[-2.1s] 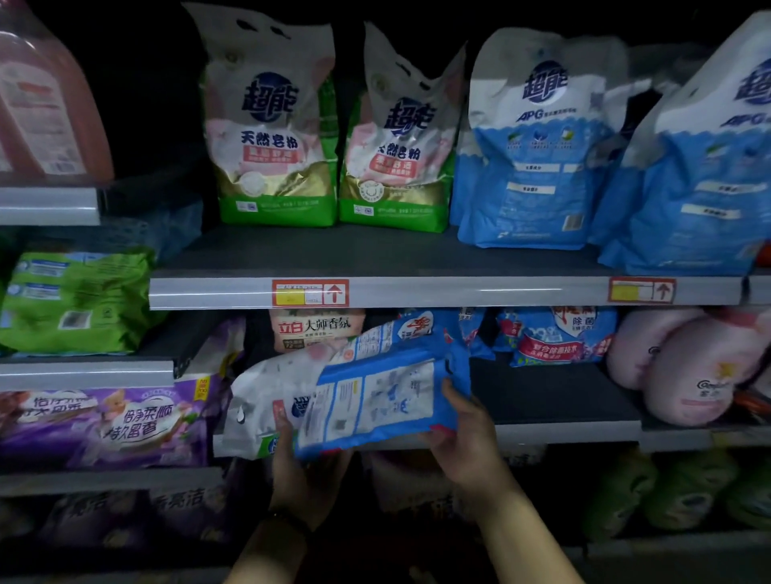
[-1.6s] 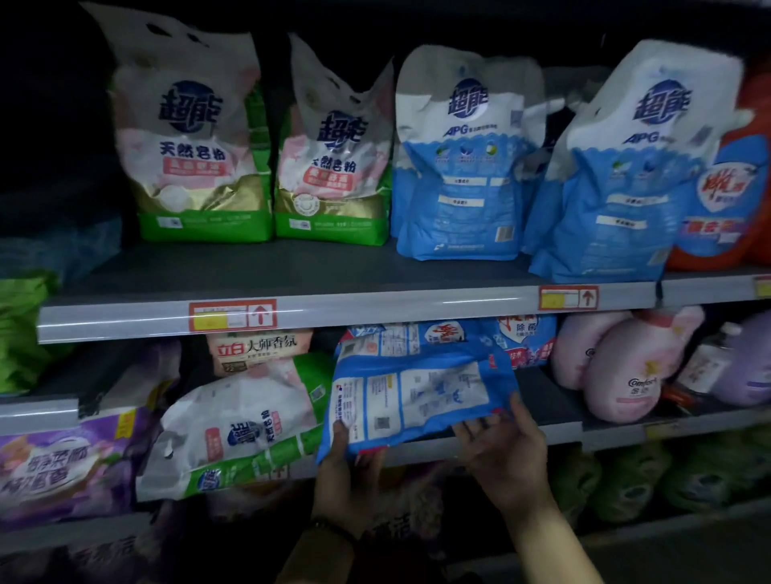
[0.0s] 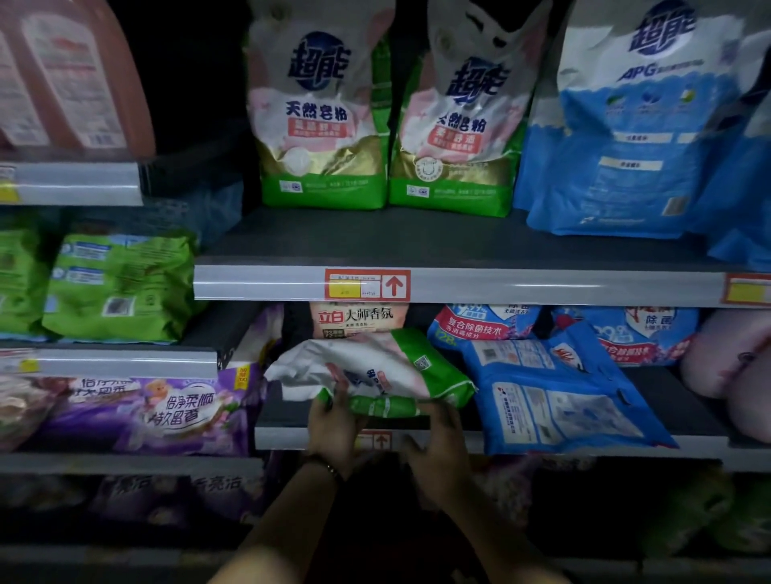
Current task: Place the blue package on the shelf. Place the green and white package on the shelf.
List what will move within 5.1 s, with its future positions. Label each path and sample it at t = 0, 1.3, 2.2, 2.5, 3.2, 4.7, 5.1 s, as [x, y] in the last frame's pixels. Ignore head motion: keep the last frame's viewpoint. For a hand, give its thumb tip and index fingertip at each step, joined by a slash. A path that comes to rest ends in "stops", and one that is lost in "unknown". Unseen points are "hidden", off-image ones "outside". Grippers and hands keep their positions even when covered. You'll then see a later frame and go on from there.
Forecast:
green and white soap powder bag: [371, 373] [393, 343] [397, 201] [389, 200] [372, 213] stops
left hand: [346, 380]/[354, 388] [215, 370]/[266, 277] [391, 259]/[381, 200] [375, 268]/[367, 229] outside outside outside
right hand: [400, 439]/[417, 410] [568, 376]/[529, 312] [495, 225]/[474, 244] [476, 234]/[466, 247] outside outside outside

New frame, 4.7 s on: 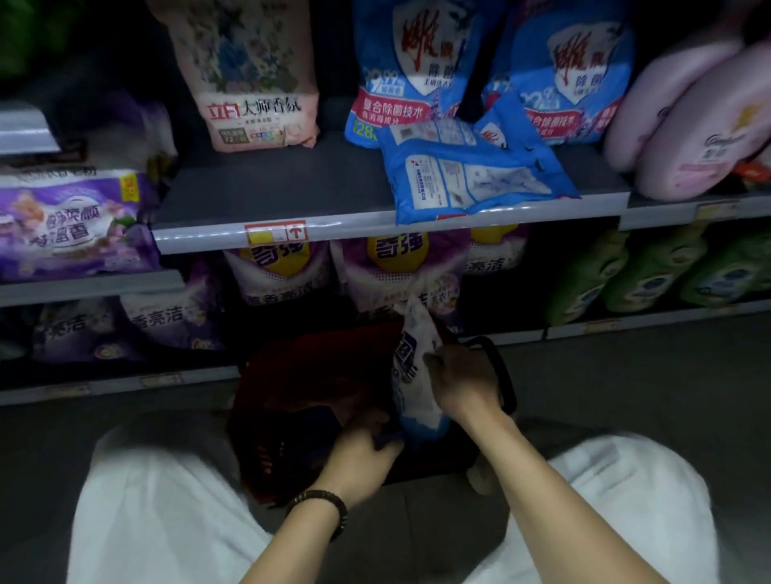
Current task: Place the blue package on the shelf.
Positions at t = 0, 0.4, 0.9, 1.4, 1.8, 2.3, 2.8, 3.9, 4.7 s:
blue and white APG detergent pouch: [416, 373] [449, 361] [496, 200] outside outside outside outside hidden hidden
left hand: [404, 439]/[396, 425] [473, 423]/[414, 342] [461, 268]/[407, 219] outside outside outside outside [308, 365]/[317, 359] [306, 413]/[312, 413]
right hand: [428, 348]/[432, 374] [441, 233]/[480, 298] outside outside outside outside outside [362, 343]/[363, 341] [362, 413]/[362, 401]

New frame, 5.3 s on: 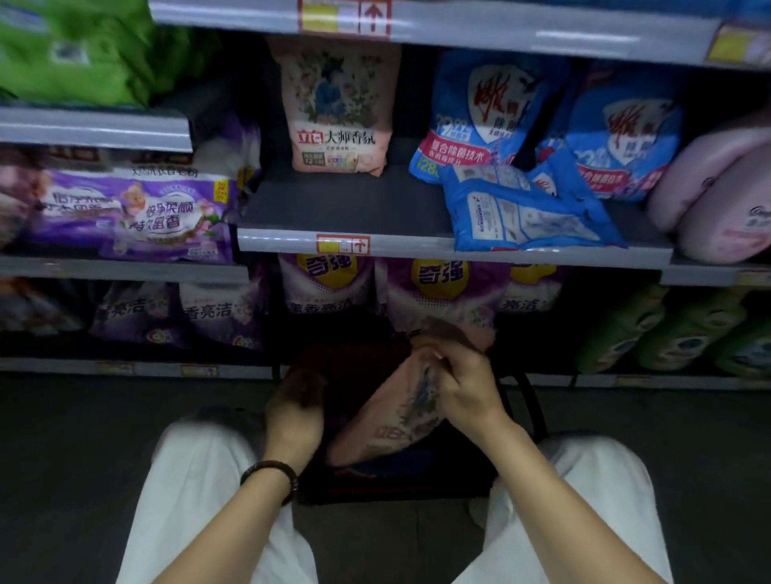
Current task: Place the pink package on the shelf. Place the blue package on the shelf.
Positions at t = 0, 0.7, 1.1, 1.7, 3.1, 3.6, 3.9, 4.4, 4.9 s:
pink detergent bag: [398, 407] [451, 336] [354, 251] [323, 152] [315, 187] stops
blue detergent powder bag: hidden hidden hidden hidden [373, 435] [379, 427] [383, 422] [390, 413] [451, 364]
left hand: [317, 391]/[323, 384] [389, 377]/[402, 337] [325, 279]/[334, 279] [328, 156]/[335, 177] [346, 400]/[347, 405] unknown
right hand: [432, 353]/[413, 347] [519, 161]/[522, 153] [466, 197]/[435, 199] [351, 199]/[363, 157] [397, 427]/[394, 419] unknown

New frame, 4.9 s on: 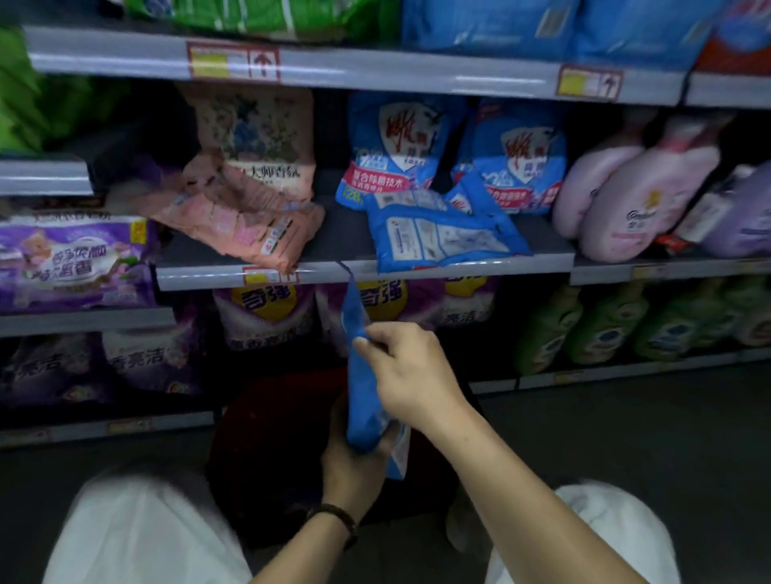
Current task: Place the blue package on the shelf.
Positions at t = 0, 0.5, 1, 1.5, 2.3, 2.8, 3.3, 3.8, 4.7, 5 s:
blue detergent powder bag: [367, 379] [386, 315] [396, 172] [401, 189] [402, 183] stops
blue detergent powder bag: hidden hidden hidden hidden [324, 473] [321, 468] [356, 444] [425, 365] [525, 343] [514, 296]
left hand: [402, 425]/[362, 392] [390, 367]/[385, 350] [400, 187]/[412, 209] [383, 237]/[382, 264] [301, 442]/[295, 456] [298, 439]/[292, 458] [293, 433]/[288, 432] [373, 415]/[348, 352] [480, 391]/[460, 364] [476, 332]/[459, 321]
right hand: [359, 335]/[382, 364] [442, 348]/[470, 347] [442, 218]/[457, 191] [417, 272]/[436, 228] [348, 478]/[352, 466] [353, 469]/[353, 475] [386, 410]/[392, 422] [455, 283]/[492, 304] [611, 182]/[585, 191] [586, 315]/[574, 304]

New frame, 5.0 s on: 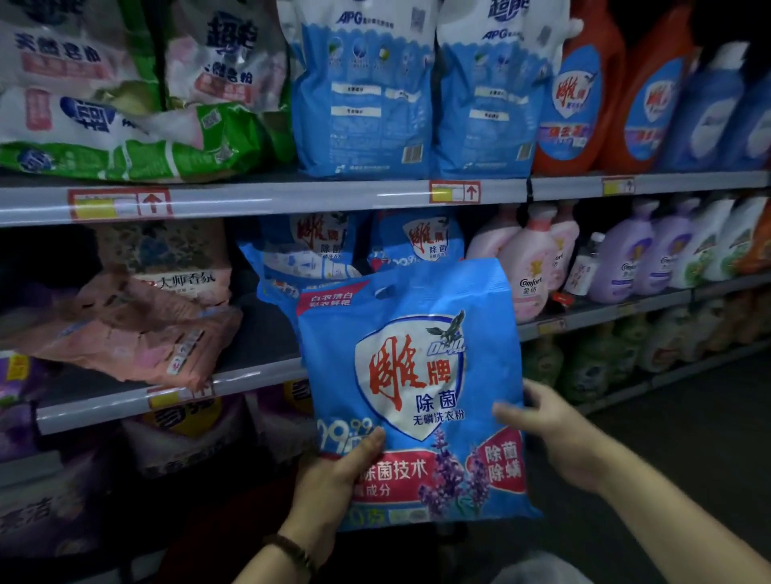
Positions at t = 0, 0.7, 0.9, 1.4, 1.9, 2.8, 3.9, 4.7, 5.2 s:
blue detergent powder bag: [295, 275] [295, 275] [295, 275] [295, 275] [295, 275] [295, 275] [301, 294] [268, 288] [165, 303]
blue detergent powder bag: [416, 395] [486, 308] [503, 291] [508, 274] [429, 264] [427, 257] [435, 265] stops
left hand: [387, 437]/[374, 423] [452, 332]/[452, 318] [472, 312]/[467, 300] [469, 282]/[464, 283] [402, 281]/[393, 278] [415, 264]/[412, 261] [326, 327]/[320, 341] [257, 309]/[271, 310] [160, 315]/[150, 335]
right hand: [479, 406]/[474, 391] [514, 320]/[523, 338] [532, 304]/[537, 322] [526, 286]/[533, 302] [468, 263]/[460, 267] [435, 292]/[450, 281] [355, 330]/[366, 323] [310, 314]/[320, 316] [220, 346]/[219, 330]

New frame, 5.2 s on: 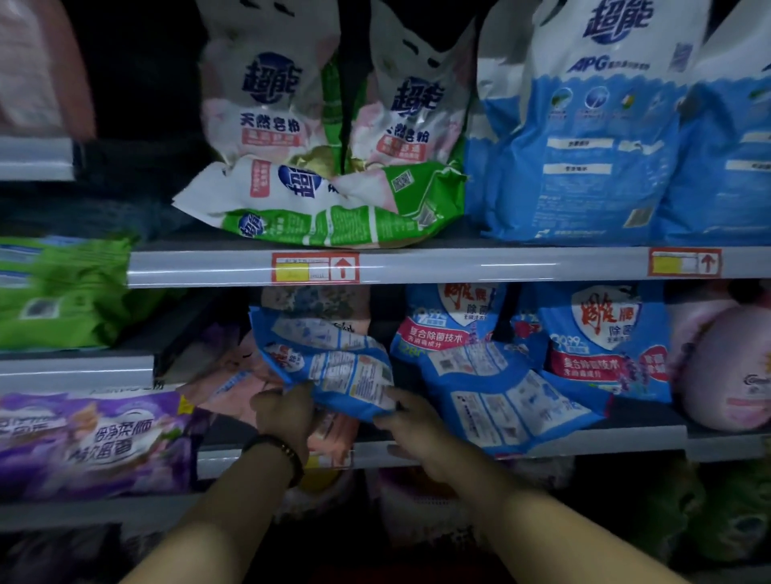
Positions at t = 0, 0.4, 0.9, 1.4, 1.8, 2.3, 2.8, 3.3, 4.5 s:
blue detergent powder bag: [504, 397] [496, 394] [486, 399] [480, 407] [525, 363] [514, 422] [515, 421] [490, 390] [452, 327]
left hand: [319, 374]/[303, 390] [465, 441]/[466, 427] [528, 446]/[525, 394] [525, 466]/[503, 404] [530, 404]/[522, 364] [505, 390]/[516, 405] [522, 452]/[499, 436] [485, 431]/[455, 393] [468, 395]/[466, 369]
right hand: [375, 417]/[373, 397] [515, 420]/[527, 423] [579, 407]/[585, 413] [573, 393]/[574, 405] [584, 352]/[576, 353] [647, 455]/[658, 440] [632, 465]/[619, 456] [569, 427]/[553, 411] [473, 383]/[485, 355]

